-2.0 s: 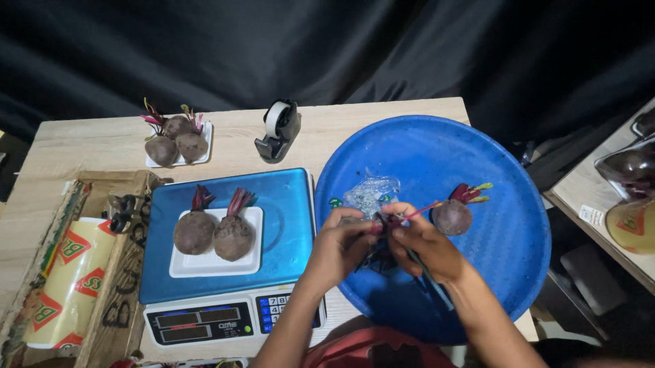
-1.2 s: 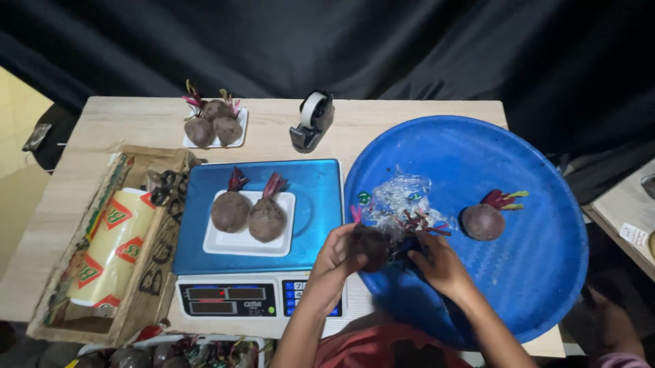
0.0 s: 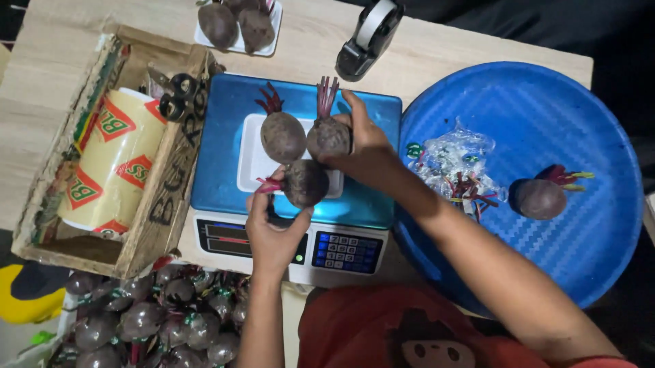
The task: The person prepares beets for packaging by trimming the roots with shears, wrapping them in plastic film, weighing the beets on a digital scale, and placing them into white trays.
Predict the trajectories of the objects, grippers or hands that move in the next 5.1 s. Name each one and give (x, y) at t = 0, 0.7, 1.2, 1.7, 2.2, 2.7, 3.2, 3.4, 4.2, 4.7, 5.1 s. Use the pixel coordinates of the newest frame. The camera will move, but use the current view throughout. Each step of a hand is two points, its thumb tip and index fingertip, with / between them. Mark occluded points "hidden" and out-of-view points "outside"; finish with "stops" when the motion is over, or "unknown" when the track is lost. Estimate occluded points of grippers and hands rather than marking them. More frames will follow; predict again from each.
small beet with short pink stems: (305, 183) (282, 170) (283, 165) (283, 165) (283, 165) (283, 165) (283, 165) (284, 164) (288, 171) (285, 166) (285, 165)
beet with short dark red stems: (283, 136) (283, 136) (283, 136) (283, 136) (283, 136) (260, 125) (267, 122) (268, 121) (264, 125) stops
left hand: (311, 212)/(281, 181) (302, 196)/(232, 183) (354, 268)/(338, 272) (366, 272)/(346, 297) (323, 218)/(319, 223) (278, 138)/(242, 112) (271, 135)/(260, 97) (285, 143)/(242, 112) (277, 193)/(294, 151) (292, 185)/(268, 153) (240, 162)/(227, 168)
right hand: (319, 160)/(341, 91) (328, 155)/(336, 109) (408, 180)/(415, 145) (435, 191)/(437, 160) (415, 188)/(421, 157) (337, 164)/(353, 124) (316, 166)/(339, 112) (320, 165)/(343, 111) (335, 168)/(325, 107) (327, 166)/(325, 112) (335, 135)/(348, 116)

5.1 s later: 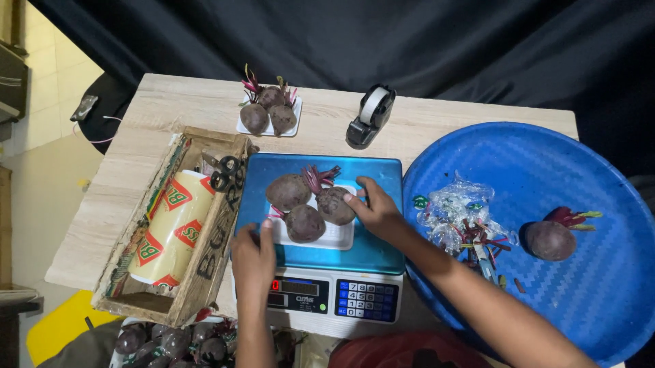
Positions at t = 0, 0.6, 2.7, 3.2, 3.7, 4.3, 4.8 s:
small beet with short pink stems: (305, 224) (302, 219) (185, 100) (190, 103) (195, 106) stops
beet with short dark red stems: (288, 192) (289, 188) (183, 84) (183, 87) (179, 91) (179, 91) hidden
beet with long purple stems: (336, 205) (336, 204) (214, 91) (217, 96) stops
white foam tray: (315, 220) (311, 223) (201, 102) (210, 106) stops
clear plastic bag of trays: hidden hidden hidden hidden hidden outside (347, 332)
left hand: (269, 223)/(258, 229) (270, 226)/(268, 221) (181, 90)/(168, 119) (180, 78)/(160, 102) (191, 215)/(179, 199) outside outside
right hand: (346, 196)/(357, 180) (343, 195)/(347, 184) (402, 132)/(399, 116) unknown

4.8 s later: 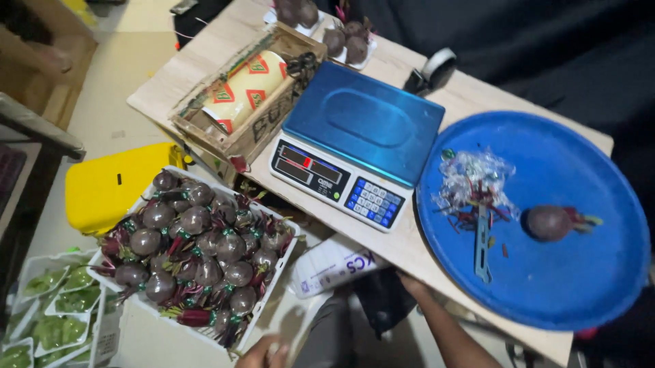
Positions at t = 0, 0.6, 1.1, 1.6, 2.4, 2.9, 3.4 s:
clear plastic bag of trays: (333, 268) (334, 270) (353, 272) (350, 280) (351, 290) (346, 300) (345, 301)
left hand: (285, 345)/(283, 339) (303, 330)/(299, 325) (290, 356)/(285, 343) (307, 309)/(319, 270) (313, 351)/(314, 350) (294, 367)/(306, 352) (298, 343)/(306, 333)
right hand: (393, 266)/(408, 247) (381, 262)/(385, 262) (324, 304)/(320, 295) (313, 333)/(312, 309) (348, 271)/(341, 262) (327, 290)/(329, 272) (333, 305)/(329, 275)

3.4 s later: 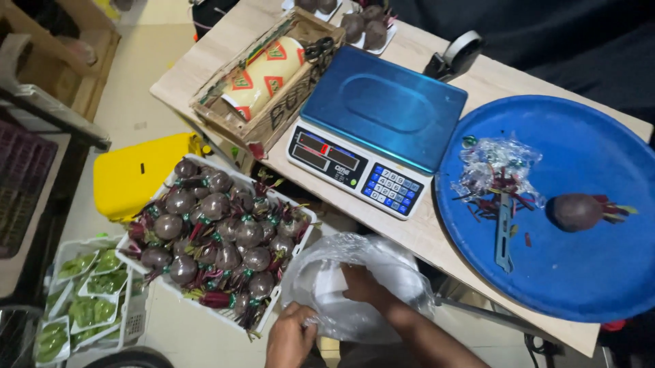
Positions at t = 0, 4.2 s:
clear plastic bag of trays: (356, 288) (327, 231)
left hand: (308, 326)/(317, 318) (327, 236)/(321, 228)
right hand: (344, 293)/(340, 263) (405, 114)/(413, 117)

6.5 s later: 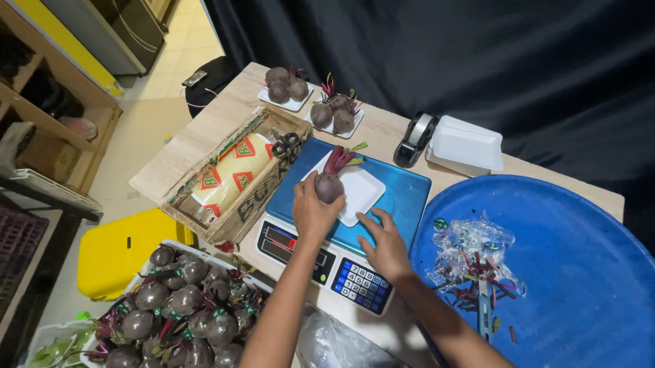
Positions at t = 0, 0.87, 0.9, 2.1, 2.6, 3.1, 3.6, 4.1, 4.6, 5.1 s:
large beet with green-tipped stems: (329, 188) (311, 184) stops
large wrapped beet with green tape: hidden hidden hidden hidden (267, 315) (256, 320) (262, 340) (312, 317) (349, 226) (354, 196)
small wrapped beet with green tape: hidden hidden hidden hidden outside (232, 338) hidden hidden hidden hidden
left hand: (343, 200)/(315, 173) (327, 194)/(294, 171) (327, 195)/(293, 171) (244, 330)/(216, 323) outside/(196, 365) (239, 350)/(218, 326) outside/(259, 310) (309, 321)/(303, 293) (301, 296)/(307, 270) (257, 309)/(262, 291)
right hand: (361, 239)/(358, 215) (363, 225)/(360, 212) (364, 225)/(360, 212) (297, 350)/(298, 353) (274, 316)/(268, 305) (270, 315)/(268, 316) (267, 336)/(269, 340) (336, 296)/(346, 257) (333, 234)/(360, 213) (342, 195)/(377, 188)

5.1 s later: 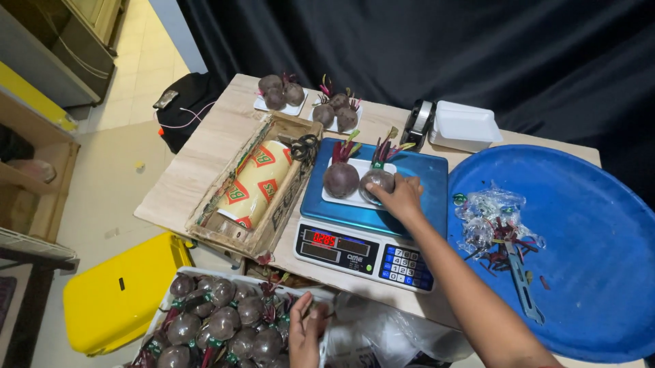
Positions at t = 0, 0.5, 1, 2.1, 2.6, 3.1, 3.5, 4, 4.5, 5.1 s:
blue utility knife: (522, 283) (522, 283) (522, 283) (520, 273) (539, 289) (539, 289) (539, 289) (539, 289) (539, 289) (516, 265)
large wrapped beet with green tape: (377, 186) (381, 184) (381, 184) (381, 183) (470, 216) (494, 214) (498, 221) (504, 229) (510, 231) (496, 225)
left hand: (314, 309)/(308, 294) (337, 324)/(330, 305) (348, 331)/(345, 315) (394, 194)/(375, 165) (454, 212)/(464, 197) (524, 227)/(479, 192) (535, 230)/(491, 194) (534, 235)/(499, 203) (531, 237)/(497, 208) (502, 222)/(483, 204)
right hand: (369, 186)/(395, 175) (413, 280)/(405, 283) (388, 355)/(389, 345) (514, 288)/(517, 293) (524, 241)/(518, 232) (547, 202)/(540, 198) (526, 198)/(519, 190) (530, 203)/(526, 199) (543, 204)/(534, 208) (505, 281)/(510, 266)

